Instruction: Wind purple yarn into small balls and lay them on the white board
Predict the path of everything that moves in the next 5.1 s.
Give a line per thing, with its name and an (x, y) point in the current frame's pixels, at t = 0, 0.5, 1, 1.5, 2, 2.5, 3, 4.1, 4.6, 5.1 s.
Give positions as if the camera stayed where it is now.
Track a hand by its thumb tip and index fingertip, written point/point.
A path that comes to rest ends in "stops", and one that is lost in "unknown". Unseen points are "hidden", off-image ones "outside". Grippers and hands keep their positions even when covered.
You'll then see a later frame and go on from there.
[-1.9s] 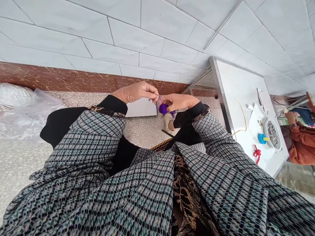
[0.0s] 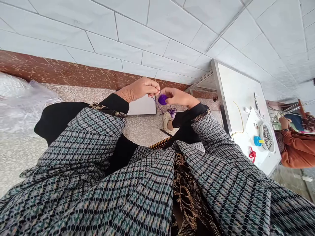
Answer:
purple yarn ball: (163, 99) (221, 62) (166, 98) (165, 72) (166, 111) (189, 62) (168, 107) (183, 81) (164, 105) (164, 83)
left hand: (157, 96)/(154, 98) (162, 96)/(152, 98) (154, 91)/(146, 96) (159, 100)/(155, 103) (151, 97)/(148, 100) (162, 98)/(154, 101) (154, 97)/(151, 99) (162, 95)/(155, 99) (158, 94)/(153, 97) (163, 103)/(157, 104)
right hand: (158, 100)/(162, 94) (214, 69)/(208, 55) (162, 105)/(166, 98) (162, 74)/(166, 71) (163, 117)/(167, 108) (183, 63)/(184, 64) (169, 113)/(169, 104) (181, 84)/(181, 77) (160, 106)/(160, 97) (164, 86)/(165, 80)

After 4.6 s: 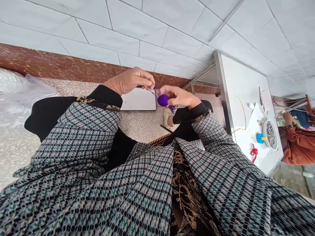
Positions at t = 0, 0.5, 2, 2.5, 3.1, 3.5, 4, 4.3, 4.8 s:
purple yarn ball: (163, 100) (163, 77) (180, 92) (185, 77) (179, 70) (174, 82) (180, 74) (169, 92) (181, 99)
tangle of loose purple yarn: (173, 108) (173, 108) (173, 108) (173, 108) (173, 108) (173, 108) (195, 105) (194, 105) (199, 99)
left hand: (157, 89)/(151, 92) (162, 98)/(156, 100) (171, 93)/(169, 94) (170, 87)/(169, 88) (166, 95)/(163, 96) (161, 98)/(158, 99) (162, 105)/(161, 107) (157, 98)/(154, 100) (165, 90)/(155, 90)
right hand: (159, 101)/(160, 92) (164, 81)/(164, 74) (179, 95)/(177, 90) (183, 73)/(184, 79) (173, 75)/(178, 71) (170, 81)/(172, 83) (177, 70)/(181, 74) (171, 95)/(169, 89) (183, 101)/(175, 95)

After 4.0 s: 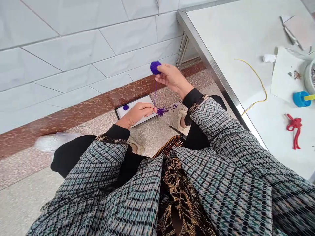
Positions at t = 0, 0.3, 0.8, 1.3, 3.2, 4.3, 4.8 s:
purple yarn ball: (156, 68) (157, 93) (164, 99) (153, 71) (67, 99) hidden (44, 90)
tangle of loose purple yarn: (161, 111) (160, 111) (155, 108) (158, 108) (161, 106) hidden hidden
left hand: (153, 112)/(154, 114) (142, 108)/(143, 110) (141, 98)/(136, 101) (156, 105)/(154, 109) (47, 86)/(73, 98) unknown
right hand: (151, 65)/(157, 68) (160, 95)/(155, 91) (164, 102)/(157, 97) (149, 69)/(154, 71) (192, 76)/(193, 79) unknown

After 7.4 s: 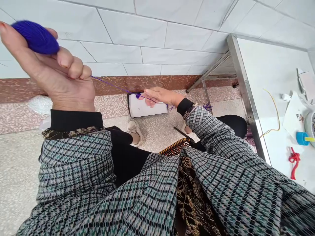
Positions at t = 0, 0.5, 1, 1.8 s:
purple yarn ball: hidden (71, 44) (81, 61) (156, 99)
tangle of loose purple yarn: (207, 108) (188, 104) (203, 103) (192, 101)
right hand: (137, 91)/(144, 101) (172, 89)/(178, 96) (194, 81)/(198, 90) (176, 88)/(180, 94)

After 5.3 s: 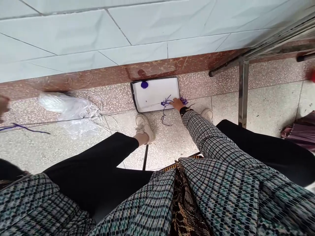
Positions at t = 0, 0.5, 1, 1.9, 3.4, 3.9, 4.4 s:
purple yarn ball: hidden hidden (141, 100) (139, 97) (84, 54) (88, 65) (134, 62)
tangle of loose purple yarn: (175, 102) (175, 98) (174, 86) (199, 70) (152, 80) (174, 69) (168, 89)

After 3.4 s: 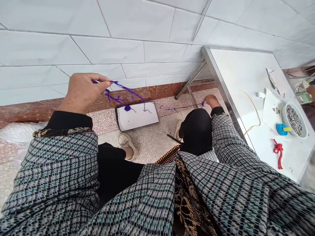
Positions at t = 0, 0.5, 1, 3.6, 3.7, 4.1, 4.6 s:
purple yarn ball: (95, 82) (103, 83) (127, 83) hidden hidden hidden (136, 124)
tangle of loose purple yarn: (135, 97) (149, 91) (147, 99) (196, 102) (196, 101) (190, 99) (176, 101)
left hand: (110, 84)/(111, 84) (120, 84)/(121, 86) (138, 87)/(141, 89) (130, 122)/(125, 122) (131, 124)/(124, 124) (142, 108)/(135, 112) (171, 92)/(169, 96)

